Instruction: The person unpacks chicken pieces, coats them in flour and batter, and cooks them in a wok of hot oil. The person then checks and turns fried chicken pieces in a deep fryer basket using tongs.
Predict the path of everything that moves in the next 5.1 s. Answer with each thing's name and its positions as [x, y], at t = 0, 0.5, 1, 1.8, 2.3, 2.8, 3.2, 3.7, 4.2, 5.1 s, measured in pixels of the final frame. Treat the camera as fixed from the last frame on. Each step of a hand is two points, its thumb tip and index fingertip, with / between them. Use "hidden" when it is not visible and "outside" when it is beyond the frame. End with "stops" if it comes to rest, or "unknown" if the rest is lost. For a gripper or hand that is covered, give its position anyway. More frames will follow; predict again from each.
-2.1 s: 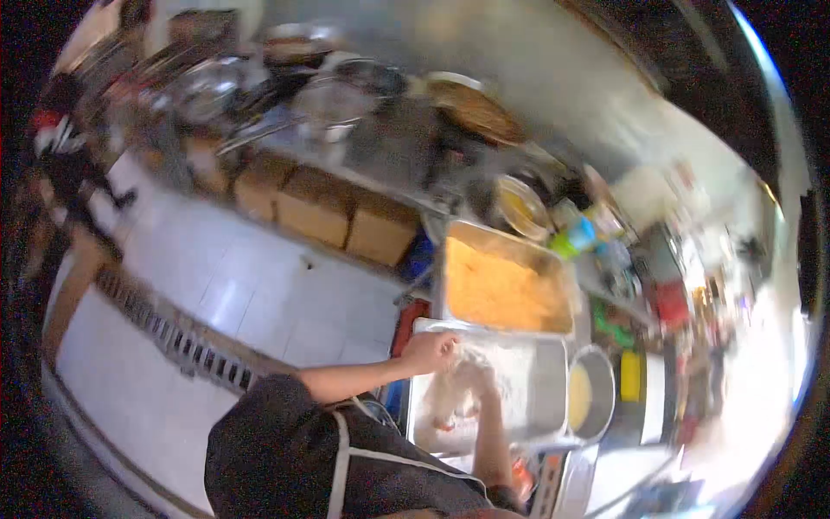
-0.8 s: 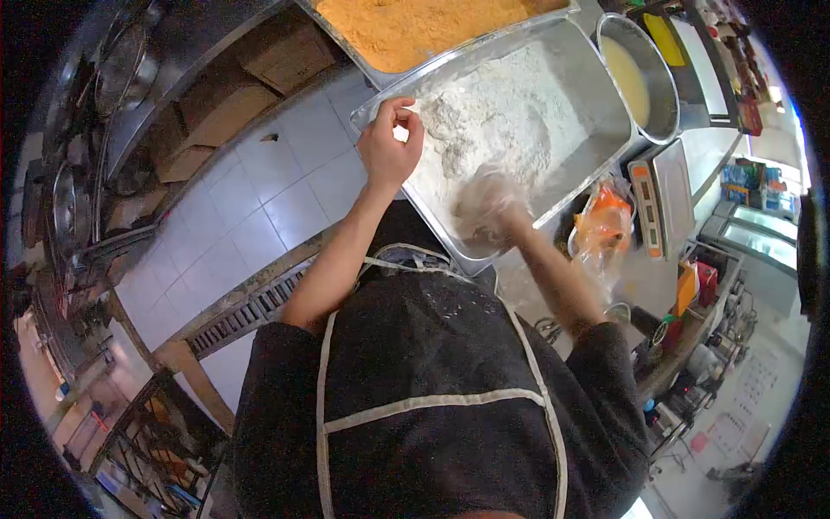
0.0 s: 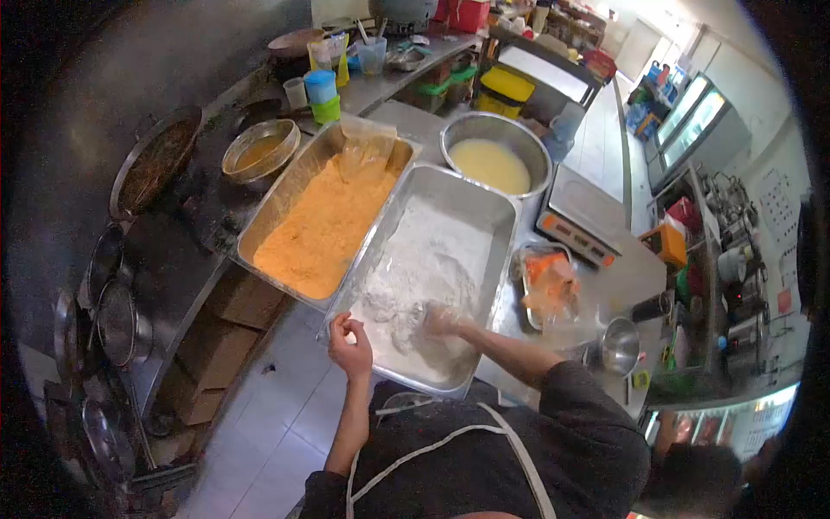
chicken piece: hidden [439, 294] [439, 276] [508, 171] [483, 176] [486, 146] [450, 249] [428, 295] stops
chicken piece: hidden hidden hidden hidden hidden hidden hidden [471, 174] [476, 171] [460, 294]
right hand: [417, 324]/[425, 318] [432, 301]/[434, 295] [433, 276]/[441, 271] [501, 149]/[505, 147] [476, 170]/[477, 166] [482, 132]/[480, 126] [455, 244]/[451, 236] [471, 170]/[474, 164] [473, 169]/[474, 168] [408, 345]/[409, 333]

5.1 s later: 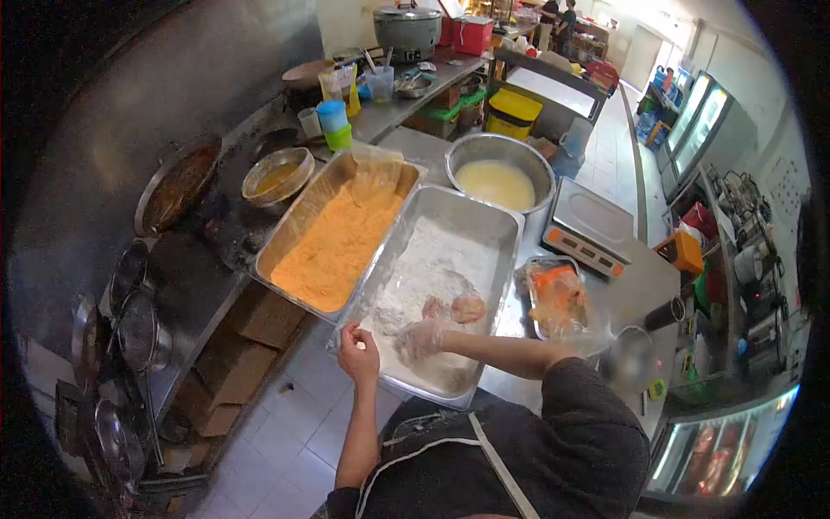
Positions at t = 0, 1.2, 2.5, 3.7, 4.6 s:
chicken piece: [407, 343] [501, 181] [462, 245] [446, 297] [446, 297]
chicken piece: [391, 312] [391, 312] [391, 312] [409, 259] [480, 180]
right hand: [413, 355]/[415, 344] [505, 174]/[500, 174] [471, 228]/[468, 228] [410, 263]/[411, 263] [497, 177]/[493, 175]

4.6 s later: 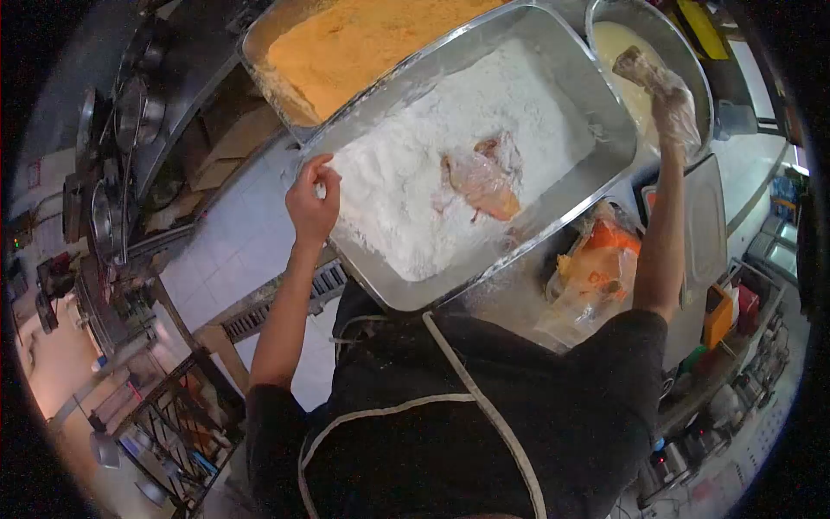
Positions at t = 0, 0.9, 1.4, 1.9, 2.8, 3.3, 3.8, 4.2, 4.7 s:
chicken piece: [633, 66] [403, 167] hidden hidden hidden hidden hidden hidden hidden
left hand: [332, 172]/[330, 158] [313, 186]/[306, 172] [302, 188]/[298, 170] [291, 204]/[284, 187] [294, 197]/[293, 176] [284, 215]/[284, 196] [165, 294]/[164, 289] [72, 216]/[73, 210] [100, 139]/[103, 138]
right hand: [658, 85]/[654, 76] [433, 166]/[433, 155] [402, 156]/[391, 144] [448, 172]/[447, 147] [403, 175]/[402, 149] [428, 192]/[425, 171] [431, 196]/[423, 184] [448, 171]/[461, 161] [398, 169]/[421, 162]

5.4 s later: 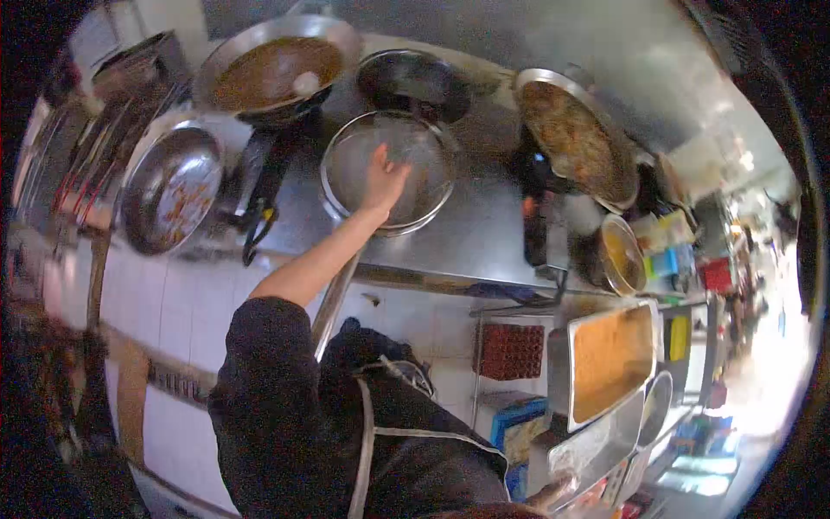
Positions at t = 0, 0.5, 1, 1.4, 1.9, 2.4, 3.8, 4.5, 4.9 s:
chicken piece: hidden hidden hidden hidden hidden hidden hidden [577, 451] [582, 431]
metal tongs: [434, 132] [459, 152] [459, 152] [459, 152] [459, 152] [459, 152] hidden hidden hidden
left hand: [404, 165]/[385, 148] [226, 239]/[218, 228] [243, 224]/[234, 231] [245, 224]/[235, 229] [248, 223]/[236, 229] [244, 223]/[233, 230] [276, 243]/[266, 240] [300, 441]/[288, 433] [366, 443]/[363, 425]
right hand: [576, 458]/[576, 455] [579, 447]/[580, 444] [582, 460]/[583, 456] [584, 462]/[585, 457] [582, 466]/[584, 460] [572, 457]/[573, 459] [593, 465]/[595, 462] [591, 442]/[588, 440] [590, 417]/[588, 415]

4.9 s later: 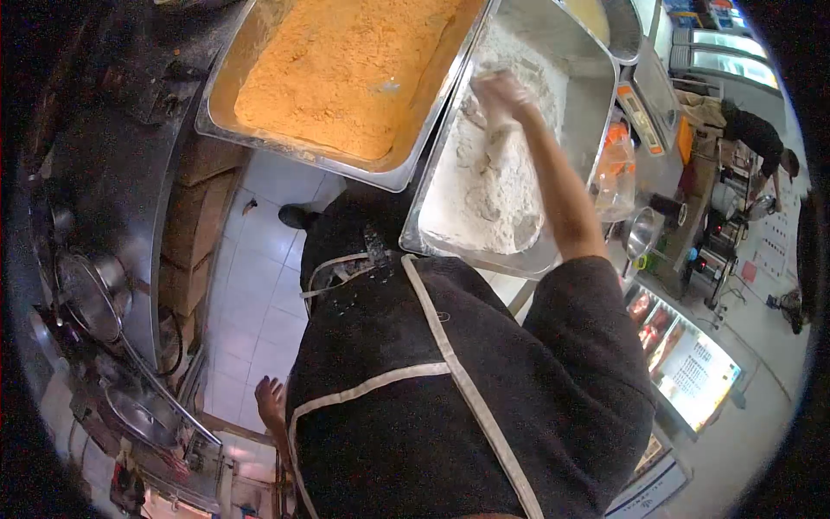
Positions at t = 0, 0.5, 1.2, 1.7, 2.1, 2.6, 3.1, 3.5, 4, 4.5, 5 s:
chicken piece: [495, 106] [521, 117] [525, 131] [479, 162] [490, 137] [514, 129] [479, 133] [498, 135] [287, 225] [108, 352] [61, 406]
left hand: [279, 390]/[267, 379] [249, 311]/[251, 306] [267, 306]/[265, 297] [278, 281]/[279, 277] [265, 283]/[267, 275] [253, 250]/[257, 246] [255, 255]/[254, 249] [272, 307]/[275, 302] [269, 299]/[265, 291] [306, 327]/[308, 323] [296, 391]/[297, 389]
right hand: [481, 82]/[484, 75] [508, 103]/[509, 92] [528, 134]/[532, 129] [472, 155]/[471, 138] [479, 142]/[483, 137] [506, 130]/[518, 130] [481, 133]/[489, 117] [498, 130]/[502, 121] [497, 109]/[504, 95] unknown

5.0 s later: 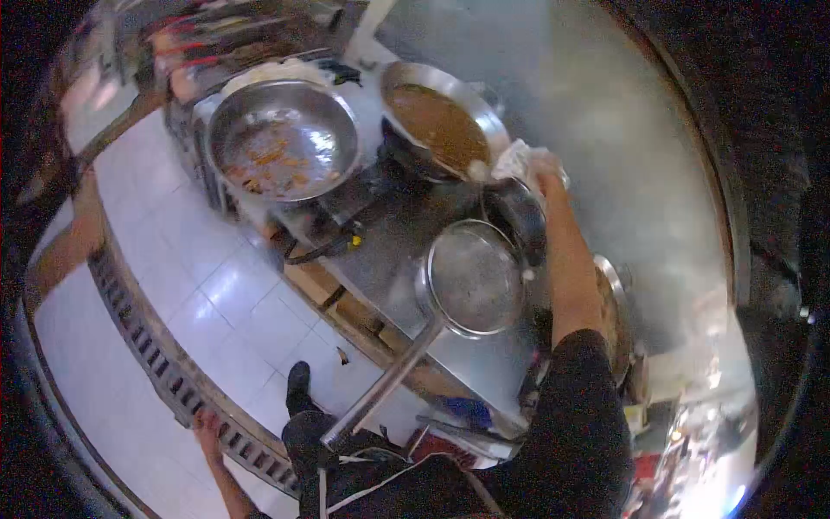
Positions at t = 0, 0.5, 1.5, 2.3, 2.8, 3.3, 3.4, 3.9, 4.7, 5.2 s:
chicken piece: [516, 162] [471, 161] hidden hidden hidden hidden hidden hidden hidden hidden
chicken piece: hidden hidden hidden outside outside outside outside [481, 495] [457, 120] [450, 136]
left hand: [210, 416]/[202, 408] [255, 473]/[257, 472] [382, 479]/[361, 449] [346, 484]/[336, 468] [356, 477]/[350, 459] [344, 482]/[342, 472] [336, 480]/[328, 464] [293, 441]/[271, 429] [226, 454]/[218, 455] [241, 460]/[245, 459]
right hand: [532, 168]/[535, 165] [634, 174]/[632, 167] outside outside outside outside outside [577, 503]/[581, 498] [465, 115]/[468, 114] [551, 114]/[549, 111]

